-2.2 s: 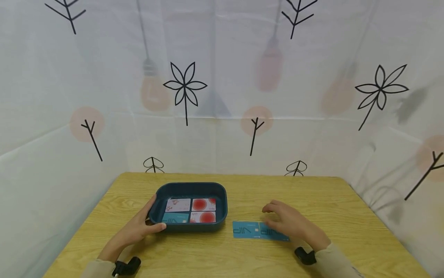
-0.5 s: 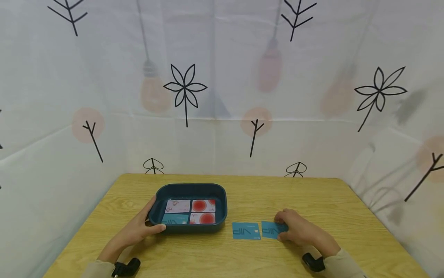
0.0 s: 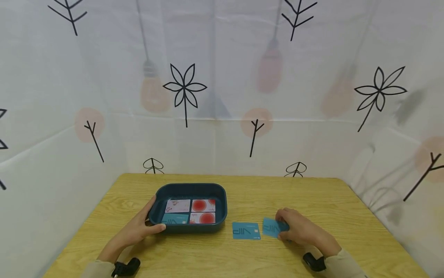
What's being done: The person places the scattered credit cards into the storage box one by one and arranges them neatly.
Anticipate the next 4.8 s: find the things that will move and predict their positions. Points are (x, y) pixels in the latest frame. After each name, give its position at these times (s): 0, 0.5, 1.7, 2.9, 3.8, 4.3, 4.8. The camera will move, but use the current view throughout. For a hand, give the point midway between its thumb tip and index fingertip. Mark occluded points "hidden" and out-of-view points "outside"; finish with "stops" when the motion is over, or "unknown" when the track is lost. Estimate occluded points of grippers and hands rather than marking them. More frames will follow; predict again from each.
teal VIP card: (275, 229) (275, 224) (276, 223) (264, 214) (241, 203) (226, 201) (214, 199)
right hand: (283, 232) (282, 228) (281, 226) (270, 216) (247, 206) (231, 203) (219, 201)

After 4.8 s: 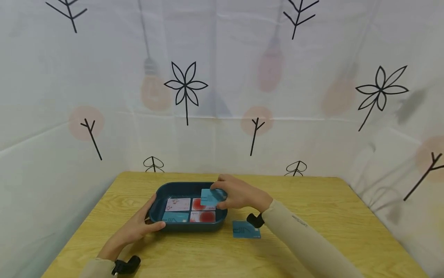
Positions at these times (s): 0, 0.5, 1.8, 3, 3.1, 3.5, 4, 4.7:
teal VIP card: (214, 198) (205, 197) (186, 195) (177, 199) (177, 199) (176, 202) stops
right hand: (219, 199) (210, 198) (192, 197) (182, 201) (182, 202) (181, 204) stops

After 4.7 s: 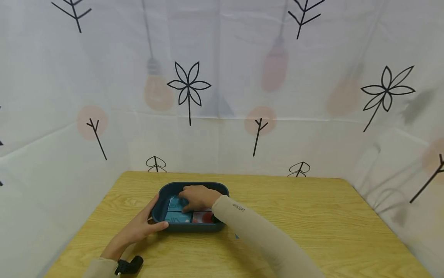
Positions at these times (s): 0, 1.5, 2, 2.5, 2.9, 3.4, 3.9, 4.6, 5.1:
teal VIP card: (237, 236) (237, 236) (237, 236) (237, 236) (237, 236) (237, 236) (237, 236) (237, 236) (256, 237)
right hand: (185, 207) (203, 194) (217, 199) (228, 203) (239, 206) (249, 210) (255, 218) (257, 227) (258, 227)

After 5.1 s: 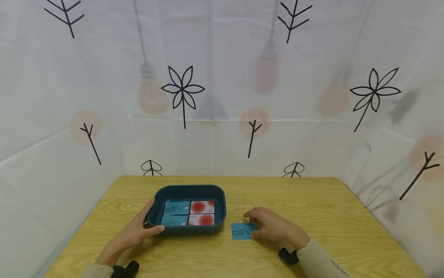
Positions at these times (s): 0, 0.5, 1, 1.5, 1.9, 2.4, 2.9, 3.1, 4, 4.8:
teal VIP card: (245, 231) (244, 230) (247, 228) (247, 228) (248, 227) (248, 226) stops

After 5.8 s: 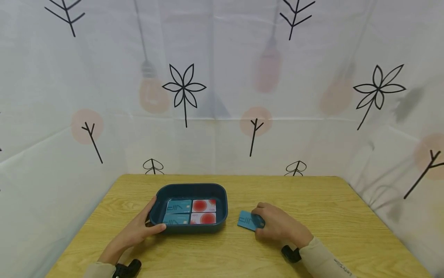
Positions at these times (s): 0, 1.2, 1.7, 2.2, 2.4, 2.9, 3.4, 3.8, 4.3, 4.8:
teal VIP card: (251, 221) (237, 201) (225, 200) (216, 198) (213, 198) (207, 198) (203, 201) (202, 203) stops
right hand: (260, 223) (246, 204) (233, 202) (224, 200) (221, 200) (215, 200) (211, 203) stops

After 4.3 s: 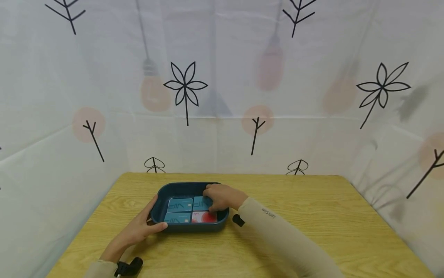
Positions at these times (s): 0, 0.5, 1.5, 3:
right hand: (212, 206) (212, 205) (212, 206) (227, 198)

